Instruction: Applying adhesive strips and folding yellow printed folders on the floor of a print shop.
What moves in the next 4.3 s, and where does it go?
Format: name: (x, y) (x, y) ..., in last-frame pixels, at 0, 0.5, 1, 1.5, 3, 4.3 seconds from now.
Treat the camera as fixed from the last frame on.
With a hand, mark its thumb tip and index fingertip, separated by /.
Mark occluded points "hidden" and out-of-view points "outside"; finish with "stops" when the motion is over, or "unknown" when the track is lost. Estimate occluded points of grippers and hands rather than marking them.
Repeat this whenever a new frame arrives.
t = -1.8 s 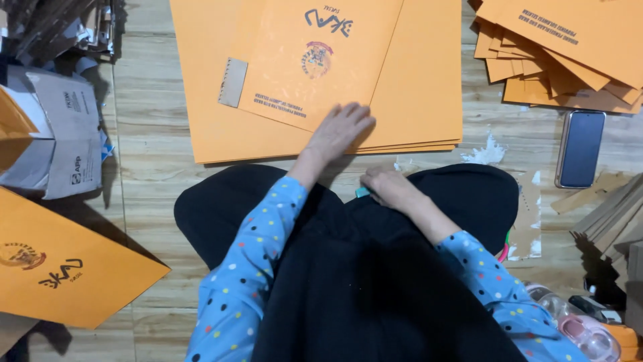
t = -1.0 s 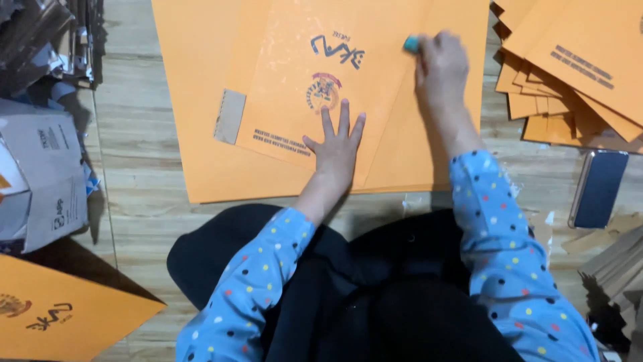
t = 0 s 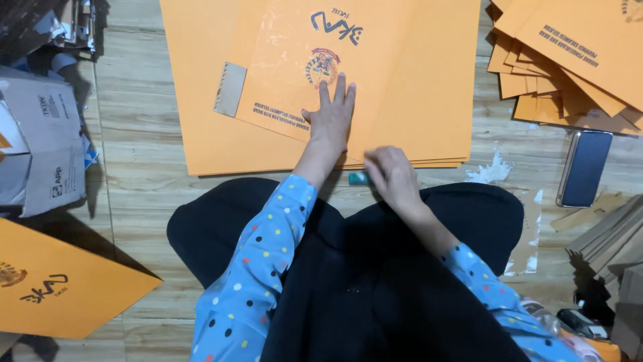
yellow printed folder: (327, 55) (327, 53) (529, 41) (614, 110) stops
yellow printed folder: (422, 85) (422, 85) (422, 85) (422, 85) (403, 92) (394, 93)
small teal creasing tool: (360, 179) (371, 207) stops
small brown cardboard strip: (230, 89) (230, 89) (214, 119) (197, 155) stops
left hand: (328, 145)/(351, 89) (343, 145)/(340, 93) (265, 130)/(233, 97) (311, 169)/(316, 141) (384, 130)/(387, 118) (368, 130)/(367, 138)
right hand: (366, 165)/(369, 153) (353, 139)/(364, 138) (422, 128)/(429, 120) (503, 117)/(517, 108) (369, 160)/(398, 149) (432, 97)/(447, 82)

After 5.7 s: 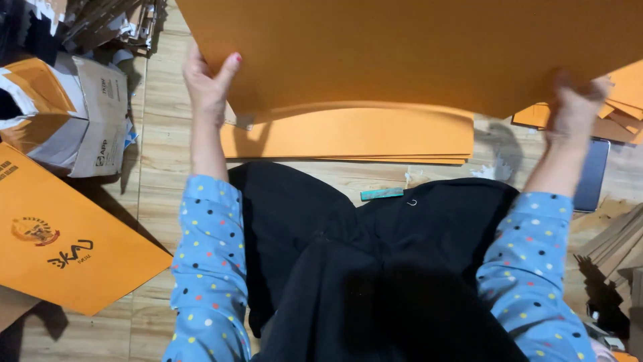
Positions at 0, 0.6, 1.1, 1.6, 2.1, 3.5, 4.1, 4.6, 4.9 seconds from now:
yellow printed folder: (402, 45) (396, 38) (401, 76) (372, 74) (373, 76) (377, 82) (377, 85) stops
small brown cardboard strip: (237, 118) (237, 118) (237, 118) (237, 118) (237, 118) (297, 119) (309, 123) stops
left hand: (236, 54)/(220, 37) (254, 80)/(243, 67) (309, 99)/(306, 93) (327, 103)/(315, 96) (325, 99)/(317, 90) (303, 145)/(294, 99) (311, 154)/(314, 118) stops
right hand: (557, 74)/(571, 77) (509, 95)/(521, 84) (503, 71)/(513, 72) (326, 127)/(336, 114) (386, 90)/(428, 44) (389, 87)/(432, 51) stops

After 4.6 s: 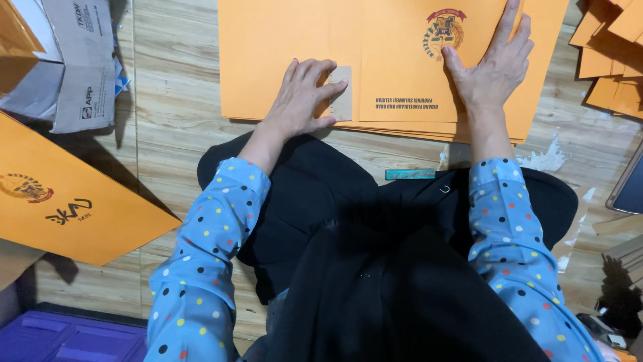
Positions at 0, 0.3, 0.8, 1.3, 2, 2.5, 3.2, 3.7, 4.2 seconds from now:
left hand: (335, 123)/(345, 86) (333, 123)/(341, 82) (324, 103)/(342, 87) (331, 122)/(341, 85) (330, 96)/(338, 94) (339, 119)/(338, 92) stops

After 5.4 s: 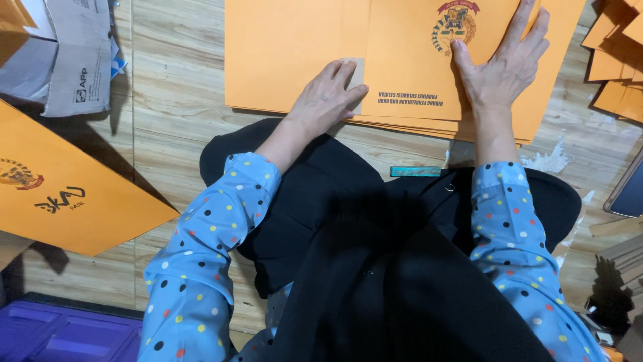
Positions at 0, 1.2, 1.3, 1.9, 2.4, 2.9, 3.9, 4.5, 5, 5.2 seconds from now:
left hand: (348, 111)/(360, 89) (343, 101)/(361, 88) (344, 101)/(362, 88) (344, 107)/(358, 95) (346, 107)/(357, 96) (347, 109)/(358, 98) (347, 108)/(357, 100) (350, 111)/(356, 102) (360, 100)/(356, 105) (361, 99)/(357, 104)

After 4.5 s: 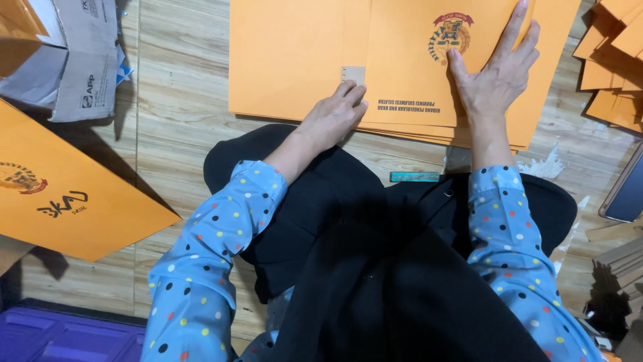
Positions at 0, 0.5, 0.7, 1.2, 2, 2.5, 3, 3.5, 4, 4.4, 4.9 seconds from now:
left hand: (350, 117)/(355, 108) (359, 107)/(355, 111) (360, 105)/(356, 110) (361, 106)/(357, 110) (365, 108)/(360, 106) (421, 93)/(434, 57) (413, 85)/(464, 42) (411, 85)/(463, 44) (422, 78)/(462, 44) (422, 80)/(462, 46) (415, 83)/(466, 41)
right hand: (449, 43)/(525, 7) (450, 44)/(525, 8) (449, 44)/(525, 8) (447, 44)/(519, 10) (447, 42)/(517, 10) (451, 42)/(513, 9) (485, 100)/(535, 77) (510, 61)/(590, 31) outside outside (499, 129)/(557, 100)

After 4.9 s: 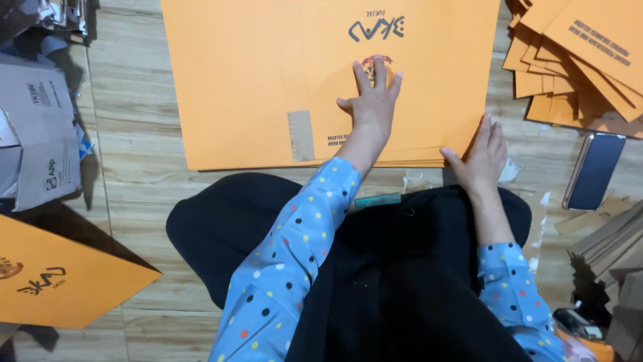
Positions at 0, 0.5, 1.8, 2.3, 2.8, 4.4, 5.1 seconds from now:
yellow printed folder: (378, 65) (372, 64) (333, 52) stops
yellow printed folder: (239, 75) (239, 75) (239, 75) (239, 75) (239, 75) (239, 75) (335, 63)
small teal creasing tool: (378, 201) hidden hidden outside (371, 170) (382, 186) (382, 186)
left hand: (359, 114)/(398, 71) (428, 152)/(446, 126) (356, 148)/(371, 89) (347, 125)/(371, 89) (352, 145)/(370, 89) (326, 159)/(335, 134) (322, 157)/(327, 140)
right hand: (444, 146)/(490, 114) (363, 197)/(368, 190) outside outside (373, 174)/(373, 165) (635, 86)/outside (478, 120)/(482, 126)

